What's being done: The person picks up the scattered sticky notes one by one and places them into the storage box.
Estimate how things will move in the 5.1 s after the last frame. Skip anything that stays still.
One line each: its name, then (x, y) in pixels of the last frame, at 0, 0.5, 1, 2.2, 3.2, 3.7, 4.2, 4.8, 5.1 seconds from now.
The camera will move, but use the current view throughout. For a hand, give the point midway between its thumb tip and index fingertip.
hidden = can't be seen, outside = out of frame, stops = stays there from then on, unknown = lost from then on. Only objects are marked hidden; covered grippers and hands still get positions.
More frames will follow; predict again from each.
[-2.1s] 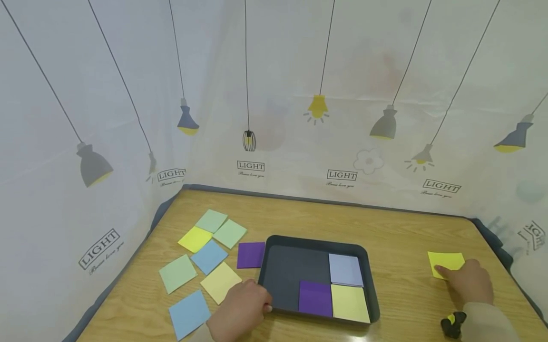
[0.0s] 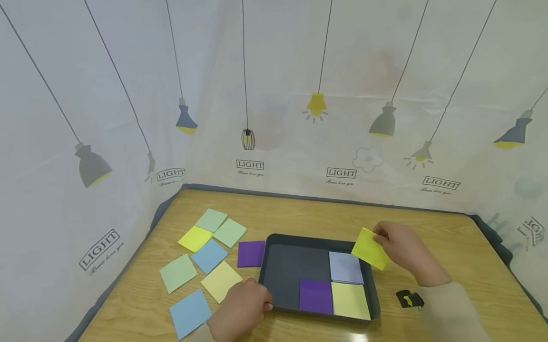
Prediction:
bright yellow sticky note pad: (371, 249) (344, 252) (325, 260) (314, 261) (314, 263) (319, 261) stops
right hand: (370, 235) (342, 238) (322, 244) (314, 246) (315, 252) (318, 248) (337, 264) (353, 301) (357, 311)

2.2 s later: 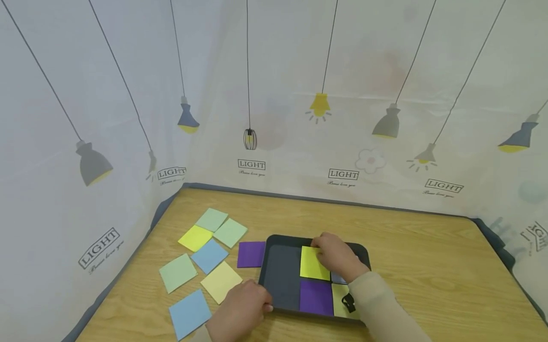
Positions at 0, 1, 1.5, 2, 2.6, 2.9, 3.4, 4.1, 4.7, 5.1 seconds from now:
bright yellow sticky note pad: (315, 263) (316, 266) (334, 269) stops
left hand: (270, 303) (270, 303) (270, 303) (270, 303) (274, 303) (276, 302) (283, 297) (265, 250) (262, 242) (262, 245)
right hand: (315, 247) (316, 253) (319, 250) (339, 266) (354, 303) (358, 314) (361, 314) stops

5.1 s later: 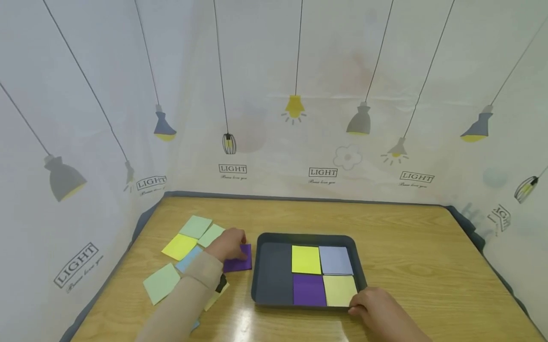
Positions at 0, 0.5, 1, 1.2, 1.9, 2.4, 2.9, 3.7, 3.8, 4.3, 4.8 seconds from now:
purple sticky note pad: (238, 258) (238, 258) (237, 259) (235, 257) (247, 246) (275, 255) (296, 267) (309, 287) stops
left hand: (248, 248) (247, 247) (245, 239) (243, 236) (254, 226) (280, 234) (301, 246) (312, 265) (312, 266) (315, 273) (311, 272)

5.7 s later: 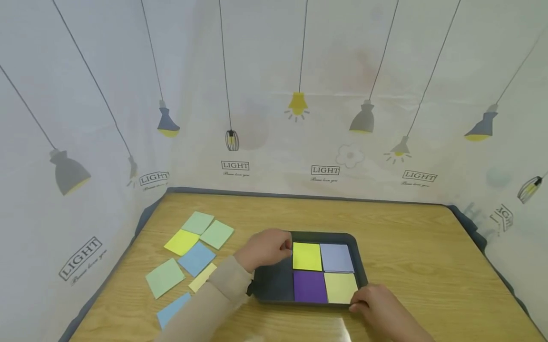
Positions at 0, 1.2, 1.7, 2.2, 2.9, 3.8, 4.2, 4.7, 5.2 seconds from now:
bright yellow sticky note pad: (181, 242) (181, 242) (181, 242) (181, 242) (193, 235) (190, 238) (186, 232) (192, 232) (208, 231)
left hand: (290, 248) (233, 244) (214, 236) (197, 229) (195, 233) (182, 220) (182, 221) (189, 224) (206, 220)

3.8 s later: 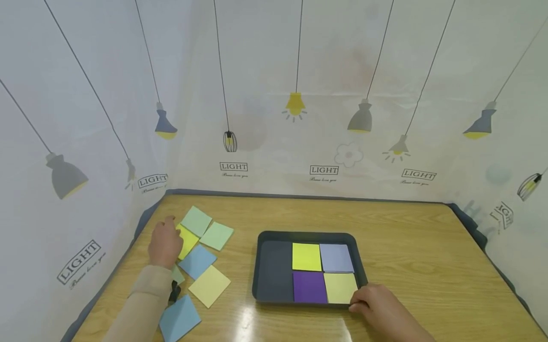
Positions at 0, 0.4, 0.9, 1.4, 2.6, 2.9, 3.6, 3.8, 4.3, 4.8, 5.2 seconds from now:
bright yellow sticky note pad: (185, 240) (181, 235) (186, 235) (202, 233) (237, 236) (241, 234) (256, 231) (264, 232) (270, 235) (278, 242) (290, 246)
left hand: (181, 221) (181, 223) (187, 226) (205, 222) (239, 225) (242, 223) (253, 221) (259, 221) (265, 224) (273, 227) (285, 232)

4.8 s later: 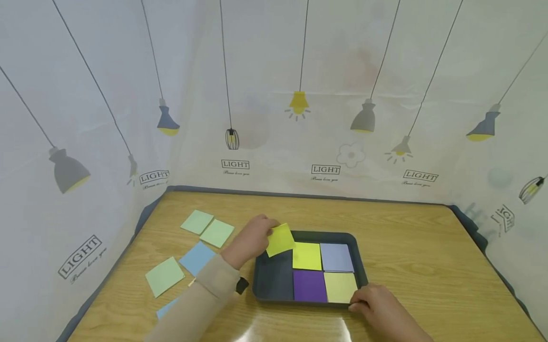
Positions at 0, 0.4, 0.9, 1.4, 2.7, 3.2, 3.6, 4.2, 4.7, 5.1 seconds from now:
bright yellow sticky note pad: (280, 240) (291, 245) (308, 257) stops
left hand: (274, 226) (286, 230) (305, 241) (307, 240) (307, 247) (306, 245) (300, 241) (290, 228) (280, 224) (265, 224)

